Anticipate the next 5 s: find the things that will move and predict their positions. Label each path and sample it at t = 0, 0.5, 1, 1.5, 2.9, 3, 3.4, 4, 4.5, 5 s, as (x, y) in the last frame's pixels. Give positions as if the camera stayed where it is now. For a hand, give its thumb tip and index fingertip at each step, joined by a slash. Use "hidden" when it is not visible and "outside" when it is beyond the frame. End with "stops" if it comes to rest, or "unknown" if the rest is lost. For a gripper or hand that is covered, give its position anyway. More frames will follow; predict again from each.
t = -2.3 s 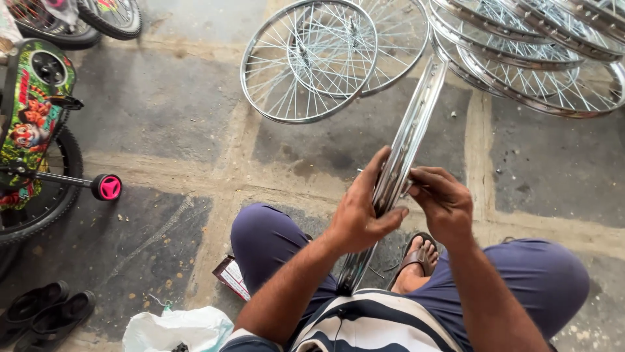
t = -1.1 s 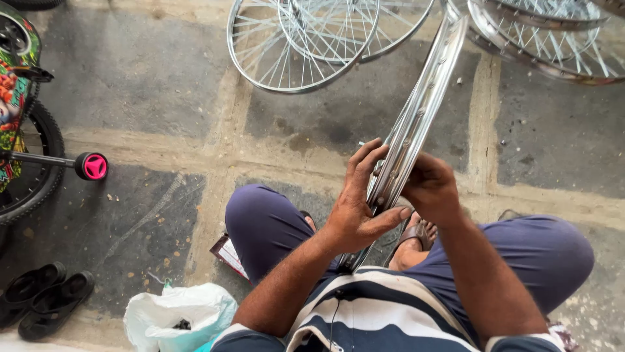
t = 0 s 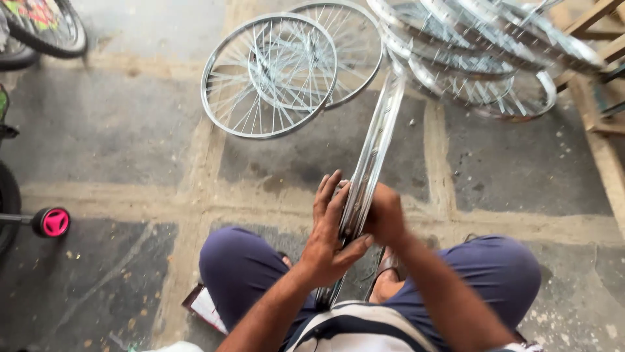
small metal spoke wrench: hidden (375, 205) (380, 205) (372, 206) (377, 212) (376, 212) (377, 212) (381, 215) (380, 213) (384, 216)
left hand: (371, 237)/(350, 184) (368, 238)/(345, 184) (367, 250)/(345, 195) (336, 228)/(341, 187) (349, 198)/(363, 191) (352, 197)/(370, 195) (343, 198)/(361, 192) (349, 206)/(366, 196) stops
right hand: (353, 207)/(348, 189) (358, 209)/(362, 185) (381, 206)/(382, 192) (357, 205)/(360, 182) (364, 220)/(358, 194) (360, 217)/(356, 197) (354, 212)/(356, 184) (357, 212)/(361, 187) (351, 209)/(368, 196) (361, 212)/(361, 192)

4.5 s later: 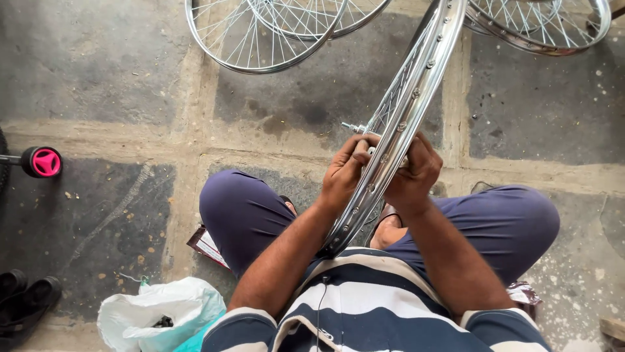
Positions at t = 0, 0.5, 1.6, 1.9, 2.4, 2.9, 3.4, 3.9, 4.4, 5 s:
chrome spoked bicycle wheel: (397, 127) (401, 128) (387, 127) (387, 124) (373, 120) (378, 121) (383, 122) (386, 120) (396, 121) (384, 128)
small metal spoke wrench: (401, 161) (407, 166) (400, 165) hidden hidden hidden (389, 162) hidden hidden (395, 144)
left hand: (366, 152)/(380, 145) (363, 153)/(385, 147) (362, 145)/(376, 147) (361, 146)/(375, 146) (387, 171)/(358, 104) (368, 197)/(352, 133) (374, 200)/(357, 136) (378, 199)/(359, 137) (376, 207)/(366, 142) (368, 206)/(358, 141)
right hand: (369, 156)/(389, 143) (381, 160)/(384, 138) (375, 164)/(385, 142) (373, 167)/(366, 141) (392, 161)/(379, 130) (379, 164)/(381, 146) (364, 148)/(385, 145) (377, 154)/(388, 131) (395, 175)/(381, 154) (402, 155)/(405, 141)

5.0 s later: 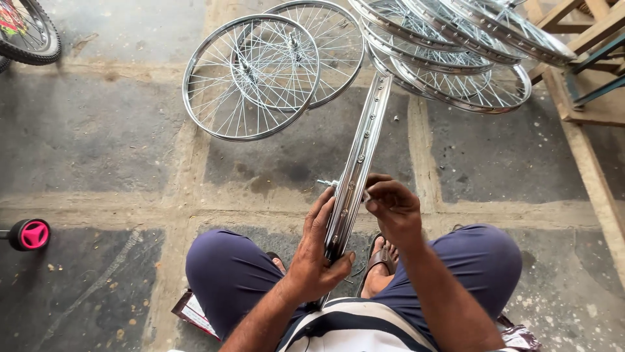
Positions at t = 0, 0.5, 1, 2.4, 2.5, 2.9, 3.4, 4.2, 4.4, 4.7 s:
chrome spoked bicycle wheel: (353, 184) (360, 180) (356, 187) (354, 185) (353, 187) (355, 184) (353, 186) (344, 180) (345, 184) (340, 189)
small metal spoke wrench: (365, 197) (368, 201) (371, 205) (368, 204) (367, 205) (367, 204) (367, 204) (361, 213) (360, 216) hidden
left hand: (348, 255)/(331, 197) (342, 233)/(332, 184) (351, 182)/(369, 190) (335, 199)/(350, 186) (335, 195)/(352, 186) (333, 201)/(347, 189) (319, 191)/(328, 161) (346, 253)/(314, 198) (347, 255)/(317, 200) (359, 250)/(317, 187)
right hand: (373, 205)/(373, 193) (362, 198)/(369, 171) (353, 205)/(349, 176) (342, 202)/(351, 176) (347, 217)/(341, 185) (338, 200)/(353, 181) (348, 208)/(350, 194) (356, 204)/(343, 193) (340, 215)/(340, 198) (340, 231)/(341, 214)

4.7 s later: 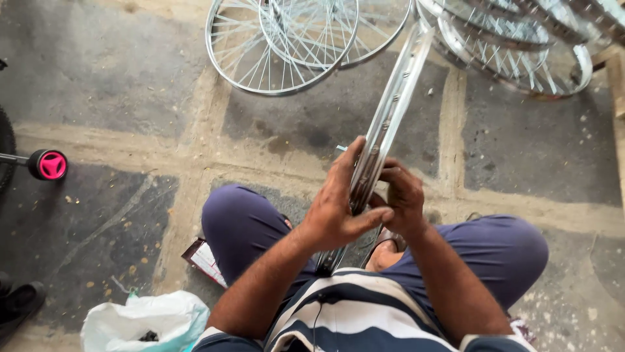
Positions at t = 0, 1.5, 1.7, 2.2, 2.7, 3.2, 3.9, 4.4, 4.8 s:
chrome spoked bicycle wheel: (376, 149) (393, 152) (388, 152) (395, 147) (397, 143) (397, 149) (399, 153) (403, 151) (388, 148)
small metal spoke wrench: hidden (400, 182) (395, 192) (400, 190) (402, 183) (400, 181) (399, 187) (401, 198) (401, 191)
left hand: (385, 215)/(354, 141) (362, 176)/(386, 171) (366, 168)/(385, 171) (369, 164)/(389, 168) (366, 168)/(387, 158) (363, 173)/(382, 166) (362, 178)/(382, 167) (373, 162)/(386, 159) (387, 200)/(373, 129)
right hand: (367, 194)/(371, 176) (376, 170)/(389, 161) (374, 193)/(379, 163) (377, 185)/(385, 156) (377, 177)/(386, 157) (374, 172)/(388, 162) (374, 174)/(389, 171) (382, 184)/(390, 179) (390, 184)/(390, 168)

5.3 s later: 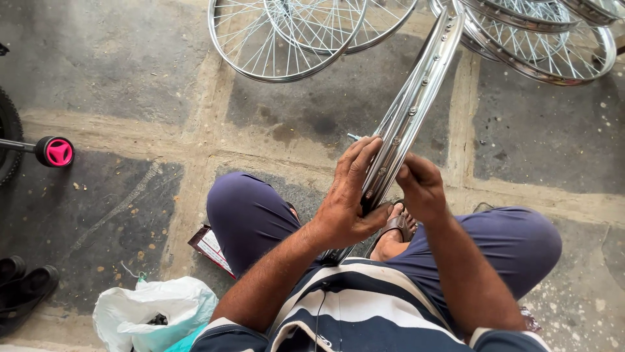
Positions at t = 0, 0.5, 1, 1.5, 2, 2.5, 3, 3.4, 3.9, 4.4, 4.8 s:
chrome spoked bicycle wheel: (394, 137) (394, 137) (399, 136) (400, 134) (401, 134) (397, 136) (395, 134) (378, 150) (396, 135) (394, 139) (396, 145)
left hand: (389, 208)/(373, 143) (393, 211)/(373, 145) (393, 213)/(373, 146) (391, 211)/(371, 145) (392, 213)/(373, 147) (391, 214)/(369, 150) (372, 208)/(364, 145) (364, 142)/(386, 144) (373, 146)/(392, 135) (370, 157)/(388, 146) (376, 153)/(391, 144)
right hand: (399, 172)/(386, 161) (393, 179)/(383, 151) (380, 189)/(375, 161) (376, 177)/(390, 169) (385, 168)/(395, 153) (392, 172)/(408, 147) (387, 161)/(401, 125) (378, 176)/(388, 140) (382, 158)/(395, 132) (376, 153)/(399, 130) (380, 172)/(384, 140)

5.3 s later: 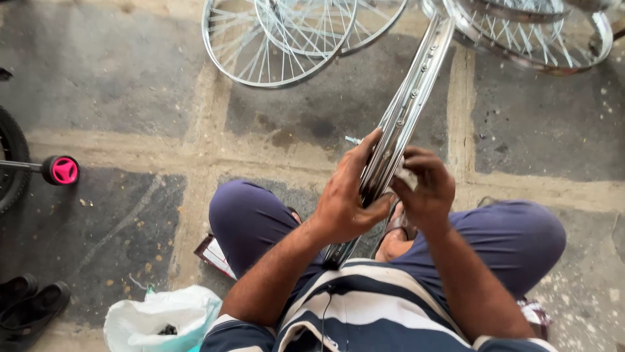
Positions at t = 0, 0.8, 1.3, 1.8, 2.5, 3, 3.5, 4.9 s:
small metal spoke wrench: (404, 176) (396, 183) (391, 187) (392, 179) (398, 184) (402, 188) (405, 187) (404, 182)
left hand: (387, 197)/(373, 128) (382, 222)/(350, 155) (381, 218)/(351, 155) (378, 215)/(339, 151) (373, 232)/(360, 209) (360, 174)/(378, 162) (363, 163)/(382, 157) (364, 177)/(384, 161)
right hand: (390, 180)/(406, 161) (382, 197)/(367, 163) (364, 175)/(381, 169) (367, 184)/(368, 151) (388, 167)/(382, 138) (375, 178)/(390, 163) (382, 189)/(384, 161) (368, 175)/(384, 158)

